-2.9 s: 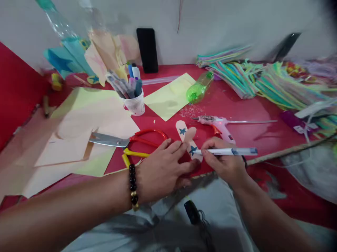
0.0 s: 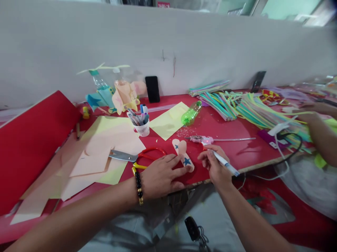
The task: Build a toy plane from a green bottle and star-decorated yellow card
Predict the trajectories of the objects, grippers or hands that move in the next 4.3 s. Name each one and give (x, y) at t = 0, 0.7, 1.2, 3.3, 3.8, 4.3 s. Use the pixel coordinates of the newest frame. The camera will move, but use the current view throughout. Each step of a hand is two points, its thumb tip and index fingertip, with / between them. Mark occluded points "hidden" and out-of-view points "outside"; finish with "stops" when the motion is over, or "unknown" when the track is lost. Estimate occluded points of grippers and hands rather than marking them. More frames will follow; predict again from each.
white marker with blue tip: (223, 162) (218, 162) (216, 162) (201, 164) (199, 158) (185, 148)
peach paper cutout with blue stars: (183, 154) (167, 144) (161, 145) (168, 141) stops
rounded yellow card piece: (178, 111) (178, 111) (178, 111) hidden (186, 96) (131, 224)
thin peach paper strip: hidden hidden hidden hidden (180, 77) (122, 196)
left hand: (184, 185)/(192, 167) (166, 171)/(174, 156) (160, 155)/(163, 152) unknown
right hand: (209, 151)/(206, 149) (206, 153)/(202, 151) (205, 154)/(201, 151) (194, 156)/(190, 152) (203, 157)/(196, 142) (190, 147)/(177, 145)

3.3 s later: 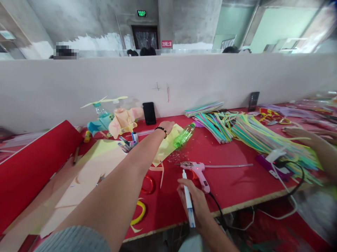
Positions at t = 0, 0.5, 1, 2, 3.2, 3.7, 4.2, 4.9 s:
white marker with blue tip: (188, 198) (186, 190) (173, 176) (131, 134) (137, 137) stops
rounded yellow card piece: hidden (165, 130) outside outside (150, 251) (159, 225) (162, 205) (169, 200)
thin peach paper strip: hidden (157, 116) (93, 240) outside (162, 209) (170, 194) (175, 191) (177, 188)
right hand: (181, 189)/(177, 183) (190, 190)/(181, 173) (175, 178)/(164, 174) (121, 142)/(122, 143) (171, 220)/(172, 213) (179, 204)/(179, 200) (181, 199)/(181, 193) (184, 201)/(180, 200)

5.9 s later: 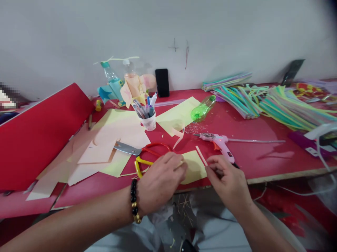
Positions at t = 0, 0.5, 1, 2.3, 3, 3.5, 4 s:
rounded yellow card piece: (192, 167) (189, 159) (195, 165) (195, 165) (195, 165) (195, 165) (197, 168)
pink hot glue gun: (219, 142) (219, 142) (219, 142) (233, 147) (236, 149) (226, 154) (225, 153)
left hand: (182, 173)/(187, 167) (193, 180)/(201, 167) (193, 179)/(202, 166) (196, 178)/(204, 167) (196, 180)/(204, 167) (196, 180)/(204, 166) (197, 171)/(198, 167)
right hand: (208, 167)/(208, 165) (204, 169)/(201, 162) (219, 152)/(227, 147) (228, 162)/(223, 152) (225, 161)/(220, 155) (213, 164)/(212, 160) (213, 163)/(212, 159)

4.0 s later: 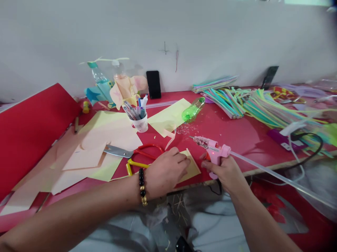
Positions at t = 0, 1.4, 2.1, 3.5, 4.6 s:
rounded yellow card piece: (188, 167) (181, 174) (195, 171) (196, 141) (202, 139)
thin peach paper strip: (193, 160) (195, 163) (197, 150) (184, 153) (191, 156)
pink hot glue gun: (214, 151) (225, 150) (236, 149) (234, 152) (236, 154)
left hand: (188, 170)/(189, 166) (190, 161)/(191, 160) (204, 158)/(193, 156) (196, 156)/(188, 156) (202, 158)/(191, 158)
right hand: (203, 162)/(202, 157) (211, 156)/(211, 154) (214, 158)/(214, 149) (213, 153)/(218, 151) (211, 156)/(214, 155)

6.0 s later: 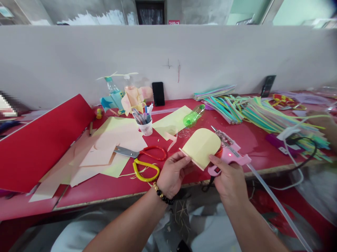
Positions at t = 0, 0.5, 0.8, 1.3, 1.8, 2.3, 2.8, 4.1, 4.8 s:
rounded yellow card piece: (201, 148) (204, 147) (202, 148) (201, 148) (200, 149) (198, 149) (192, 157) (194, 158) (184, 158)
thin peach paper strip: (191, 159) (191, 158) (186, 156) (184, 154) (181, 151) (198, 167) (189, 158) (194, 151) (194, 151)
pink hot glue gun: (229, 152) (236, 153) (234, 152) (231, 152) (231, 153) (227, 150) (232, 150) (227, 152) (220, 158)
left hand: (191, 157)/(189, 157) (192, 156)/(187, 156) (194, 158)/(188, 158) (194, 159)/(186, 158) (195, 157)/(185, 156) (192, 160)/(188, 149) (188, 159)/(182, 159) (194, 169)/(204, 164) (189, 175)/(195, 172)
right hand: (210, 154)/(213, 153) (213, 152)/(216, 151) (211, 153)/(214, 154) (209, 153)/(213, 154) (209, 153)/(213, 154) (207, 153)/(210, 151) (216, 150)/(217, 150) (220, 155)/(217, 161) (213, 165)/(223, 176)

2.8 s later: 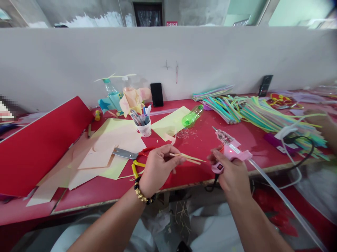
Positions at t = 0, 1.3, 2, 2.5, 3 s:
rounded yellow card piece: (191, 157) (193, 159) (183, 158) stops
thin peach paper strip: (187, 159) (192, 151) stops
pink hot glue gun: (230, 150) (225, 152) (218, 158) (217, 155) (217, 155)
left hand: (186, 160)/(181, 160) (193, 170)/(203, 164) (188, 175)/(194, 173) stops
right hand: (214, 150)/(216, 150) (218, 155)/(216, 161) (211, 165)/(222, 177) (210, 161)/(222, 173) (209, 160)/(217, 170)

